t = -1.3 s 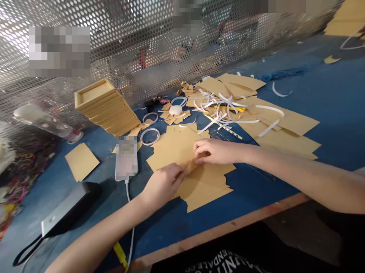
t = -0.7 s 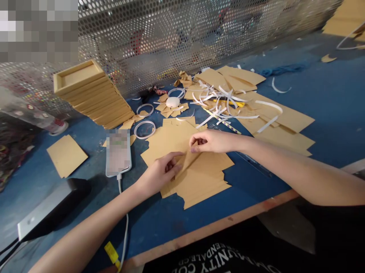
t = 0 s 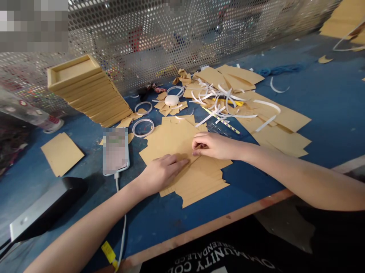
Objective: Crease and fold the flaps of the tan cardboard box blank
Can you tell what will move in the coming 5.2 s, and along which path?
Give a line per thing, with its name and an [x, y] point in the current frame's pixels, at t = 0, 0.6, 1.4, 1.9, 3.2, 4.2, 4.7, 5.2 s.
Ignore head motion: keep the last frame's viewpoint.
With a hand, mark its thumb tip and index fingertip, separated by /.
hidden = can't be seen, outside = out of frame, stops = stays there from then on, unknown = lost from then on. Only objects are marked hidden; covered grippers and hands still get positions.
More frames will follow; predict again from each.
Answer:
clear plastic ruler: hidden hidden [243, 158] [233, 206] [227, 217] [242, 162] [232, 154] [232, 154]
left hand: [180, 168]/[188, 161] [179, 167]/[187, 161] [180, 169]/[191, 163] [181, 169]/[192, 162] [177, 172]/[192, 163] [184, 181]/[183, 164] [179, 178]/[181, 160] [173, 175]/[178, 172]
right hand: [192, 154]/[197, 153] [191, 154]/[195, 153] [213, 135]/[223, 132] [197, 171]/[197, 158] [195, 180]/[194, 172] [216, 137]/[217, 128] [188, 161]/[183, 151] [187, 162]/[191, 162]

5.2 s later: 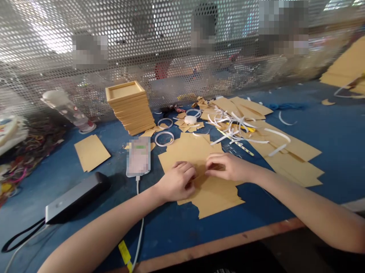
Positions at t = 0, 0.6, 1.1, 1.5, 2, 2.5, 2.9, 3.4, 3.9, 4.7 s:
clear plastic ruler: [251, 174] [251, 174] [251, 174] [251, 174] [251, 174] [251, 174] [251, 174] [256, 172] [255, 208] [235, 229]
left hand: [191, 183]/[196, 181] [197, 176]/[194, 181] [199, 177]/[193, 181] [197, 179]/[193, 181] [198, 180]/[194, 180] [196, 176]/[193, 177] [194, 175]/[206, 174] [194, 176]/[206, 174] stops
right hand: [206, 173]/[209, 174] [205, 171]/[209, 173] [205, 170]/[208, 170] [205, 171]/[208, 172] [205, 168]/[209, 170] [209, 166]/[213, 168] [209, 167]/[212, 170] [231, 158]/[241, 159] [223, 176]/[224, 158] [212, 191]/[212, 175]

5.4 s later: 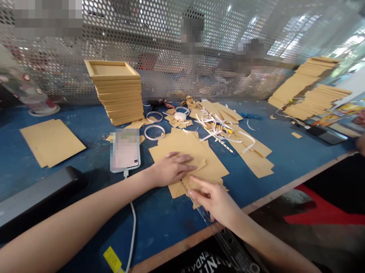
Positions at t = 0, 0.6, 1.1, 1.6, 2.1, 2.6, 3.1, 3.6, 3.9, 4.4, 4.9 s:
clear plastic ruler: [212, 224] [234, 210] [233, 179] [231, 167] stops
left hand: [187, 173]/[196, 169] [187, 172]/[196, 169] [190, 178]/[196, 168] [191, 181]/[194, 165] [190, 177]/[189, 178] [192, 178]/[191, 183] [190, 177]/[187, 183] [189, 177]/[187, 182] [189, 179]/[200, 170] [187, 180]/[200, 173] [186, 180]/[202, 174]
right hand: [190, 192]/[188, 175] [212, 176]/[212, 165] [219, 160]/[218, 150] [203, 159]/[198, 154] [200, 169]/[200, 171] [200, 171]/[200, 175] [198, 170]/[202, 173] [199, 171]/[203, 174] [203, 166]/[205, 169] [203, 168]/[205, 171] [210, 159]/[211, 162]

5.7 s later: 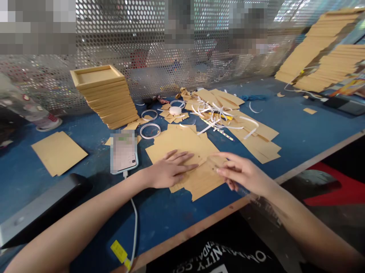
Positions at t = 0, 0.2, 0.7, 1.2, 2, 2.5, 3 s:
clear plastic ruler: [246, 190] [231, 201] [226, 205] [223, 217] [245, 189] [240, 156] [236, 157]
left hand: [185, 177]/[198, 167] [185, 177]/[198, 166] [183, 174]/[198, 164] [183, 174]/[197, 163] [186, 174]/[197, 162] [188, 176]/[182, 177] [183, 165]/[184, 161]
right hand: [217, 170]/[210, 156] [210, 184]/[203, 169] [205, 186]/[199, 173] [198, 193]/[191, 180] [224, 166]/[221, 158] [219, 140]/[213, 135] [195, 160]/[187, 162]

